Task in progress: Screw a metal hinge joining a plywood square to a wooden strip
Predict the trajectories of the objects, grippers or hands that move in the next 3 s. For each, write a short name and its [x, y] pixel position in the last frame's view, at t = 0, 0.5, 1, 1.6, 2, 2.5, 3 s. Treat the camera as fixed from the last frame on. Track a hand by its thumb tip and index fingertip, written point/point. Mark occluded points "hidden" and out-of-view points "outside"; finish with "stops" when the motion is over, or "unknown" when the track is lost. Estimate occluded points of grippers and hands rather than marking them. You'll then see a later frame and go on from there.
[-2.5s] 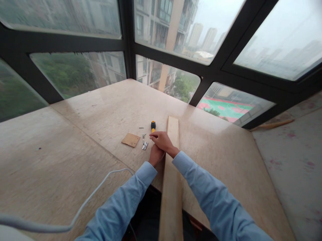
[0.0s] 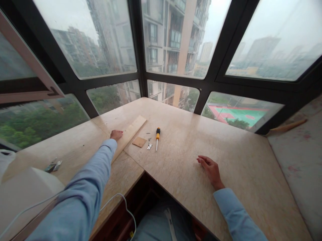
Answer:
long wooden strip: hidden [122, 140] [179, 139] stops
right hand: [200, 158]/[198, 156] [199, 158]/[198, 157] [202, 158]/[200, 157] [277, 209]/[267, 206] [263, 207]/[256, 204] [266, 208]/[257, 204] [268, 210]/[259, 209]

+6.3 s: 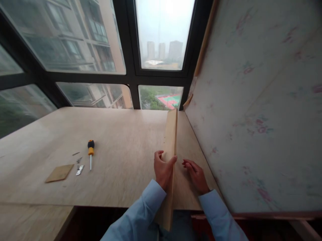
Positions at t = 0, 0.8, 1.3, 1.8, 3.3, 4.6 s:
long wooden strip: [170, 164] [185, 171] [183, 169] [184, 170] [184, 166] [184, 166]
metal hinge: [80, 170] [80, 170] [80, 170] [80, 170] [80, 171] [150, 154]
left hand: [174, 156]/[162, 151] [189, 162]/[175, 155] [188, 162]/[179, 156] unknown
right hand: [187, 164]/[183, 161] [191, 161]/[185, 159] [189, 159]/[183, 161] [187, 163]/[189, 168] [196, 176]/[195, 172] [185, 166]/[182, 160]

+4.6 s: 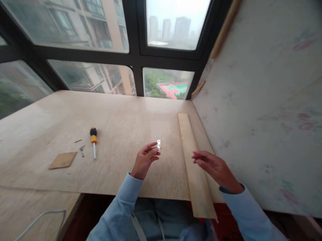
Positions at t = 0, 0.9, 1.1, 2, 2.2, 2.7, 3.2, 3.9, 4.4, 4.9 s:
metal hinge: [158, 145] [179, 137] [178, 137] stops
left hand: [158, 149]/[157, 144] [179, 138]/[179, 137] [179, 138]/[179, 137] [176, 136]/[176, 137] [177, 138]/[178, 139] [176, 137]/[177, 139] [176, 138]/[177, 138] stops
right hand: [199, 160]/[194, 153] [179, 141]/[179, 128] [178, 142]/[177, 129] [179, 142]/[178, 132] [179, 143]/[177, 134] [179, 143]/[178, 133] [179, 144]/[178, 134] [180, 145]/[178, 135] [182, 145]/[189, 130] [182, 148]/[190, 133]

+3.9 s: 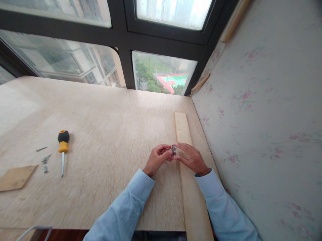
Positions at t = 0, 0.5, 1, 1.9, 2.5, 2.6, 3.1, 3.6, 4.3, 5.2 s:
long wooden strip: [190, 174] [190, 174] [189, 176] [190, 183] stops
metal hinge: [174, 150] [172, 148] [172, 150] [177, 156] stops
left hand: [173, 152]/[172, 148] [173, 151]/[171, 147] [173, 151]/[171, 147] [179, 157]/[176, 150] [177, 158]/[178, 153] [177, 158]/[178, 153] [177, 159]/[177, 153] [178, 161]/[180, 154] stops
right hand: [175, 158]/[174, 145] [178, 154]/[187, 135] [177, 157]/[188, 139] [179, 160]/[178, 149] [179, 161]/[177, 150] stops

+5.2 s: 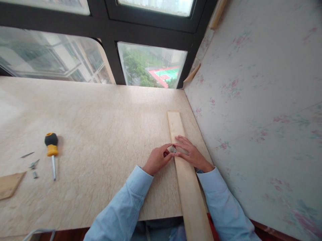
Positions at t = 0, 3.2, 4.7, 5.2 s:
small metal screw: [33, 166] [29, 170] [177, 144] [176, 145]
right hand: [175, 154]/[172, 144] [22, 174]/[20, 168] [178, 144]/[176, 141] [177, 145]/[175, 142]

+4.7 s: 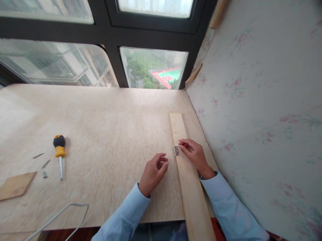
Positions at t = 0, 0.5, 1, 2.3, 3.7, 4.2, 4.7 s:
small metal screw: [179, 146] [177, 146] [177, 147] [176, 149] hidden [174, 151] [174, 151]
small metal screw: [44, 175] [44, 175] [44, 175] [44, 175] [45, 179] [25, 193] [87, 172]
right hand: [180, 146]/[178, 142] [179, 146]/[177, 144] [177, 148]/[176, 144] [178, 149]/[177, 145] [45, 179]/[51, 181] [22, 195]/[27, 195] [87, 174]/[88, 175]

